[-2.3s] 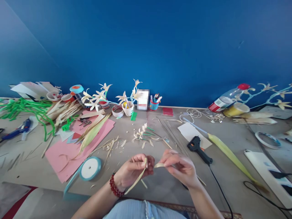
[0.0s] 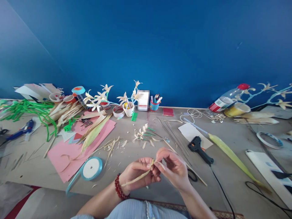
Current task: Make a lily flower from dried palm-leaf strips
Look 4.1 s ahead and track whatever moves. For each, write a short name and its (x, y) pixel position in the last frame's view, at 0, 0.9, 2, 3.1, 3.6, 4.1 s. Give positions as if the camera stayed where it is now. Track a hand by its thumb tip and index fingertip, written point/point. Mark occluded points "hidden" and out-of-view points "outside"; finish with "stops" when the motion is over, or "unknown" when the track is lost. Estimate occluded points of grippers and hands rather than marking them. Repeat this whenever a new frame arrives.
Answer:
palm-leaf flower stem with knotted tip: (143, 175) (143, 174) (144, 175) (147, 172) (148, 170) (130, 163)
pale palm-leaf petal: (157, 161) (159, 160) (159, 159) (157, 157) (155, 153) (132, 147)
left hand: (151, 166)/(152, 169) (151, 166)/(155, 165) (152, 167)/(156, 165) (148, 160)/(150, 164) (147, 159)/(150, 163) (126, 156)/(127, 156)
right hand: (156, 161)/(158, 164) (155, 161)/(157, 161) (157, 161)/(157, 159) (157, 161)/(156, 160) (154, 161)/(152, 163) (172, 153)/(170, 155)

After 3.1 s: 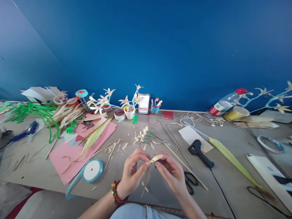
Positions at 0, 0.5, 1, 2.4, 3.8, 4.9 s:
palm-leaf flower stem with knotted tip: (147, 174) (148, 172) (130, 165) (133, 170) (146, 172) (146, 171)
pale palm-leaf petal: (156, 158) (155, 155) (132, 149) (135, 149) (151, 152) (150, 149)
pale palm-leaf petal: (145, 147) (145, 147) (145, 147) (140, 154) (151, 160) (150, 159)
left hand: (148, 162)/(150, 165) (147, 161)/(151, 165) (127, 157)/(128, 158) (132, 158)/(131, 159) (146, 160)/(146, 161) (147, 158)/(146, 160)
right hand: (157, 163)/(156, 161) (154, 163)/(152, 164) (171, 156)/(170, 157) (145, 150)/(141, 152) (155, 163)/(154, 165) (155, 164)/(154, 166)

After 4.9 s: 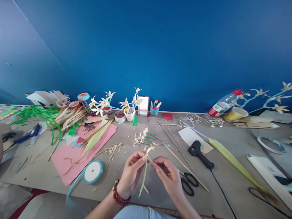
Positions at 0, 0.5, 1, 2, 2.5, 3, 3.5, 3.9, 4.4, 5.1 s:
black hot glue gun: (198, 153) (198, 153) (200, 151) (179, 177) (162, 178) stops
palm-leaf flower stem with knotted tip: (146, 171) (144, 169) (142, 168) stops
pale palm-leaf petal: (150, 149) (148, 148) (148, 147) (146, 144) (144, 140) stops
pale palm-leaf petal: (150, 159) (149, 159) (148, 158) (145, 153) stops
left hand: (146, 158)/(146, 160) (144, 156)/(144, 159) (143, 154)/(143, 157) (141, 151)/(140, 154) stops
right hand: (155, 164)/(154, 166) (182, 160)/(182, 160) (202, 157)/(202, 152) (170, 180)/(171, 172) (159, 180)/(159, 179) (160, 180)/(159, 179) (159, 179)/(159, 180) (159, 179)/(159, 179) (160, 179)/(161, 183) (162, 178)/(163, 183)

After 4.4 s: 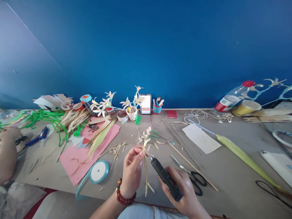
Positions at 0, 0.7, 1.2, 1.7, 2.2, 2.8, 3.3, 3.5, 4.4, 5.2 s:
black hot glue gun: (166, 179) (168, 179) (167, 180) (166, 179) (168, 178) (197, 154) (202, 155) stops
palm-leaf flower stem with knotted tip: (146, 165) (145, 166) (145, 166) (146, 167) (144, 165) (141, 164) (144, 166) (148, 170) (147, 174) (150, 172)
pale palm-leaf petal: (146, 142) (145, 142) (146, 142) (146, 143) (144, 141) (143, 142) (147, 144) (157, 149) (161, 156) (156, 150)
pale palm-leaf petal: (147, 153) (146, 153) (147, 154) (147, 155) (146, 153) (145, 154) (148, 156) (155, 162) (156, 169) (154, 159)
left hand: (143, 152)/(144, 156) (143, 151)/(143, 156) (142, 152)/(143, 156) (143, 153)/(144, 156) (142, 151)/(142, 155) (139, 151)/(139, 154) (144, 152)/(144, 155) (151, 156)/(150, 159) (152, 162)/(152, 165) (152, 156)/(151, 160)
right hand: (164, 179)/(166, 183) (167, 178)/(168, 183) (167, 179)/(167, 184) (166, 179)/(167, 184) (167, 177)/(167, 181) (198, 162)/(198, 156) (201, 160)/(201, 155) (171, 159)/(169, 158) (160, 160)/(160, 164) (167, 160)/(169, 166)

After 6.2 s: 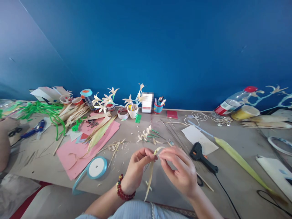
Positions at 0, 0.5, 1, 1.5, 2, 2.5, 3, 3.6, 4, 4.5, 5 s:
palm-leaf flower stem with knotted tip: (151, 170) (152, 170) (151, 172) (152, 173) (152, 173) (152, 174) (152, 175) (155, 176) (156, 177) (155, 175) (155, 171)
pale palm-leaf petal: (159, 149) (159, 149) (160, 151) (160, 152) (160, 152) (160, 152) (162, 152) (165, 161) (166, 161) (164, 157) (161, 149)
pale palm-leaf petal: (156, 158) hidden hidden hidden hidden hidden (161, 162) (164, 173) (165, 173) (164, 169) (161, 160)
left hand: (154, 155)/(153, 159) (154, 155)/(153, 160) (154, 157)/(153, 162) (155, 159)/(153, 163) (154, 158)/(153, 163) (154, 159)/(153, 164) (155, 159)/(153, 164) (158, 164)/(157, 167) (159, 166)/(158, 169) (157, 162)/(156, 165) (156, 157)/(155, 160)
right hand: (164, 158)/(161, 160) (163, 157)/(160, 157) (166, 162)/(163, 165) (163, 160)/(162, 162) (163, 159)/(162, 161) (164, 159)/(162, 161) (166, 161)/(167, 162) (163, 165)/(161, 166) (163, 164)/(162, 167) (160, 162)/(160, 165) (161, 160)/(160, 158)

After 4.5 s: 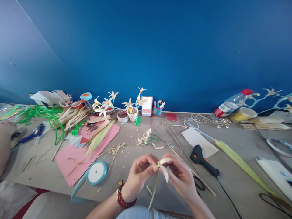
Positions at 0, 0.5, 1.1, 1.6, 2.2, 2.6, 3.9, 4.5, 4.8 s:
black-handled scissors: (197, 184) (197, 184) (197, 184) (197, 184) (197, 184) (197, 184) (197, 184) (198, 179) (207, 179)
palm-leaf flower stem with knotted tip: (156, 179) (156, 175) (153, 167) (156, 173) (151, 164) (151, 163) (156, 175) (155, 168) (158, 168)
pale palm-leaf petal: (165, 161) (161, 153) (157, 147) (154, 150) (150, 147) (151, 146) (155, 157) (156, 159) (159, 161)
pale palm-leaf petal: (165, 173) (162, 164) (160, 155) (158, 157) (156, 151) (157, 152) (159, 169) (162, 171) (165, 173)
left hand: (158, 166)/(157, 169) (157, 161)/(155, 163) (154, 157)/(153, 160) (154, 163)/(152, 165) (151, 157)/(149, 162) (150, 158)/(148, 160) (154, 169)/(152, 171) (154, 168)/(155, 172) (157, 169)/(159, 173)
right hand: (161, 166)/(161, 169) (162, 164)/(161, 161) (154, 162)/(152, 163) (154, 166)/(155, 170) (154, 164)/(154, 169) (154, 164)/(152, 169) (176, 161)/(172, 160) (198, 186)/(198, 184) (198, 185)/(194, 182)

